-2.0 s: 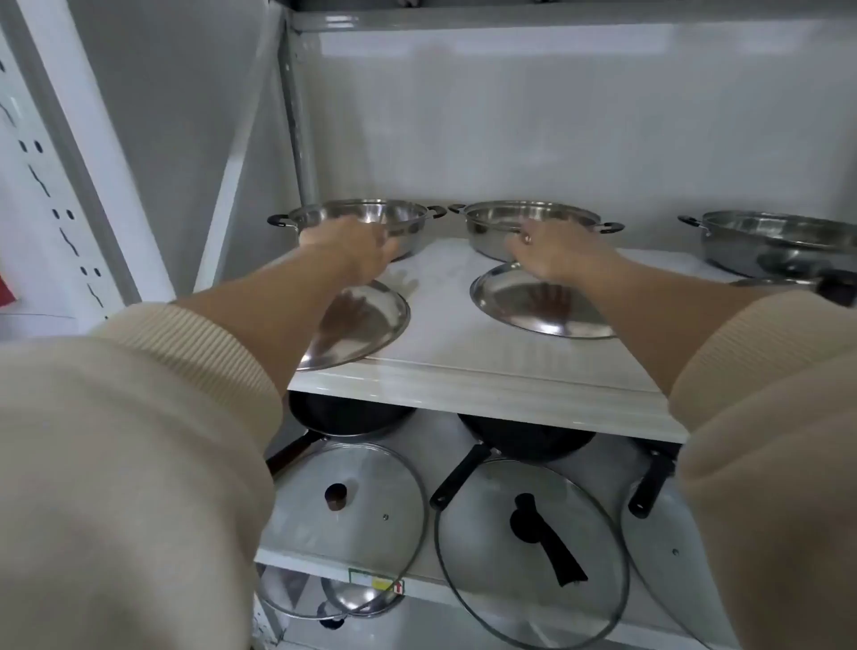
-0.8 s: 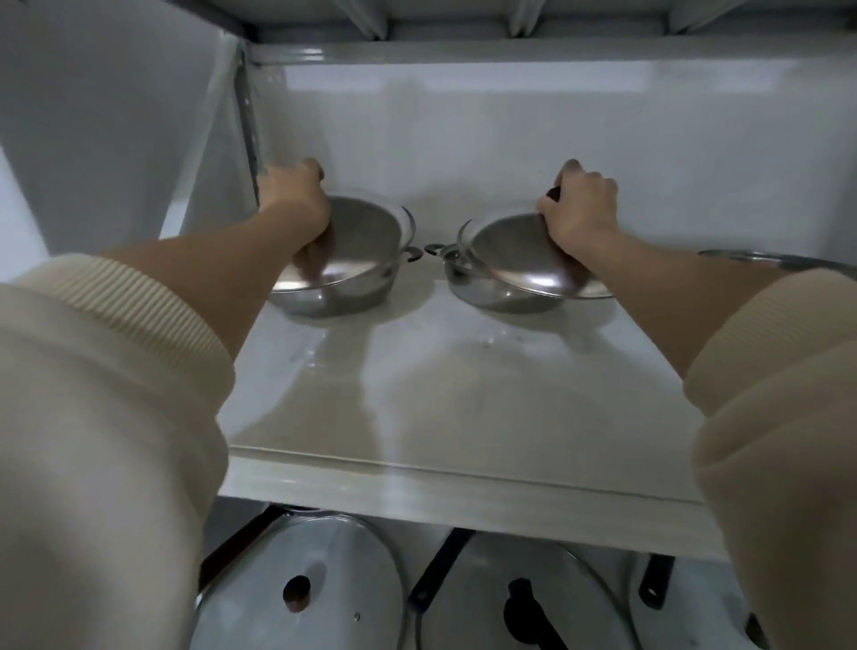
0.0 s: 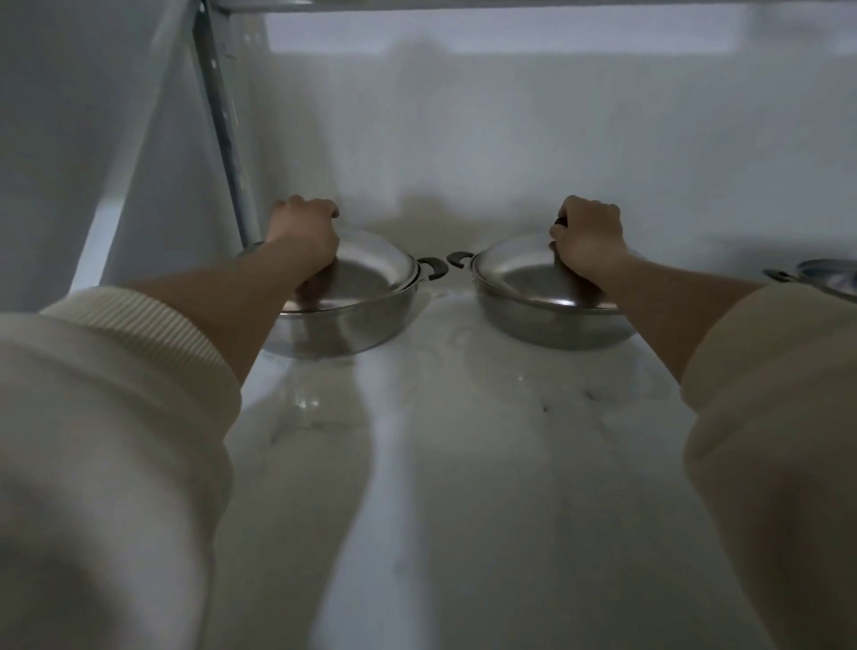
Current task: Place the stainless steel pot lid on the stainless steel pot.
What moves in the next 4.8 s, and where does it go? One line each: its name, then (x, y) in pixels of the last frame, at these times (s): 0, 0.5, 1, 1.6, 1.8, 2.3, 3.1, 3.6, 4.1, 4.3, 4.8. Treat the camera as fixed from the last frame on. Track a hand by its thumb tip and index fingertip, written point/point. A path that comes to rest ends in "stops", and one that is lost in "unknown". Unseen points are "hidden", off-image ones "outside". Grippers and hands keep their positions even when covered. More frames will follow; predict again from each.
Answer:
stainless steel lid with black knob: (328, 269) (333, 276) (350, 267) stops
stainless steel two-handled pot: (833, 277) (833, 277) (833, 277) (833, 277) (833, 277) (833, 277) outside outside outside outside outside
left hand: (319, 222)/(329, 207) (330, 229)/(336, 215) (412, 210)/(415, 198) (835, 304)/(789, 292) outside outside (855, 330)/outside (855, 336)/outside (848, 327)/outside (854, 331)/outside outside
right hand: (564, 225)/(566, 226) (559, 229)/(566, 229) (557, 221)/(561, 207) outside outside outside outside outside outside outside outside

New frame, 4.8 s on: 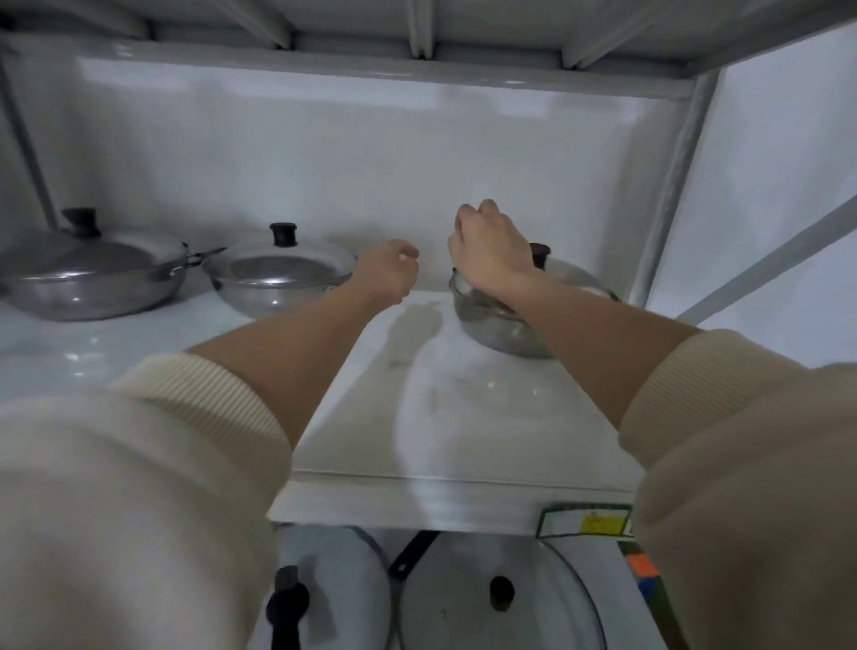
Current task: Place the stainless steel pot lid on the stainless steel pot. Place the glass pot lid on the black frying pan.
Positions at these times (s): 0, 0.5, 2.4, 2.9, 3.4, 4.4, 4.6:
glass lid with brown knob: hidden outside outside outside (67, 532) (103, 510) (106, 506)
black frying pan with wooden handle: hidden outside (90, 484) (77, 502) (90, 504) (90, 527) (94, 521)
left hand: (406, 256)/(415, 252) outside outside outside outside outside outside
right hand: (463, 226)/(465, 228) outside/(12, 356) (44, 591)/(40, 607) outside (62, 470)/(84, 467) (100, 479)/(103, 465) (105, 475)/(107, 459)

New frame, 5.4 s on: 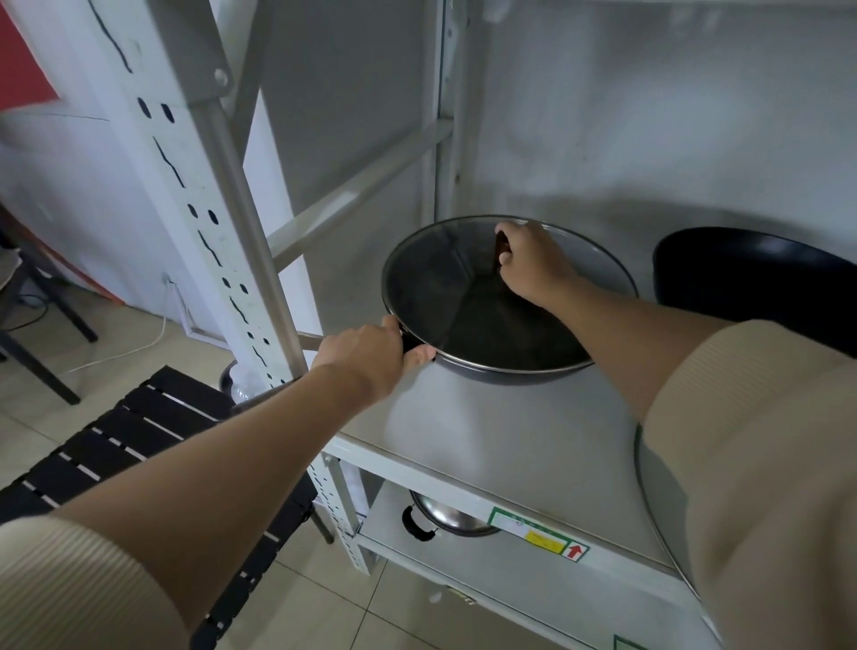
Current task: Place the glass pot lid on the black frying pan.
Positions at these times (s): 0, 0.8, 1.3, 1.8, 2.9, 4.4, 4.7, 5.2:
glass lid with brown knob: (506, 293) (485, 282) stops
glass lid with black handle: (666, 496) (666, 496) (666, 496) outside (846, 382) (803, 369) stops
black frying pan with wooden handle: (501, 308) (481, 298) stops
black frying pan with black handle: (761, 279) (761, 279) (761, 279) (754, 319) (773, 383) (789, 382) stops
left hand: (430, 341)/(390, 325) (637, 371)/(583, 348) (759, 377)/(747, 350) (704, 371)/(687, 356) (677, 382)/(643, 359) outside outside outside
right hand: (509, 249)/(502, 233) (788, 330)/(767, 314) (812, 457)/(827, 445) outside outside outside outside outside

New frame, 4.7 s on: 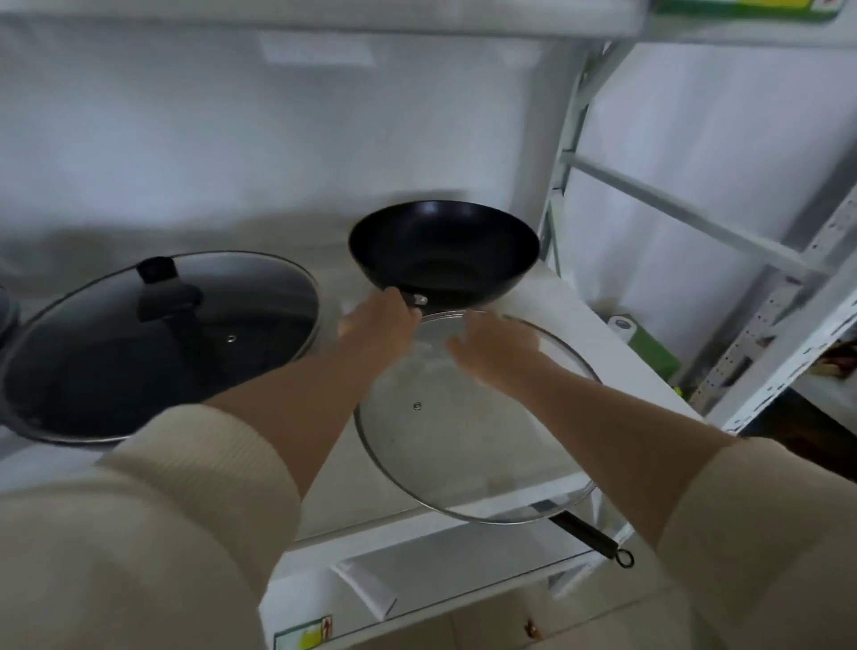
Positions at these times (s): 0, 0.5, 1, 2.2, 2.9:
glass lid with brown knob: (479, 415) (517, 439) (516, 363) (466, 308) (463, 308)
black frying pan with black handle: (443, 251) (446, 257) (443, 307) (459, 324) (462, 327)
left hand: (412, 308)/(390, 303) (395, 316)/(388, 308) (371, 373)/(370, 370) (392, 359)/(349, 342) (391, 305)/(361, 288)
right hand: (462, 335)/(471, 321) (511, 358)/(517, 366) (505, 277)/(515, 281) (448, 262)/(454, 251) (437, 283)/(441, 262)

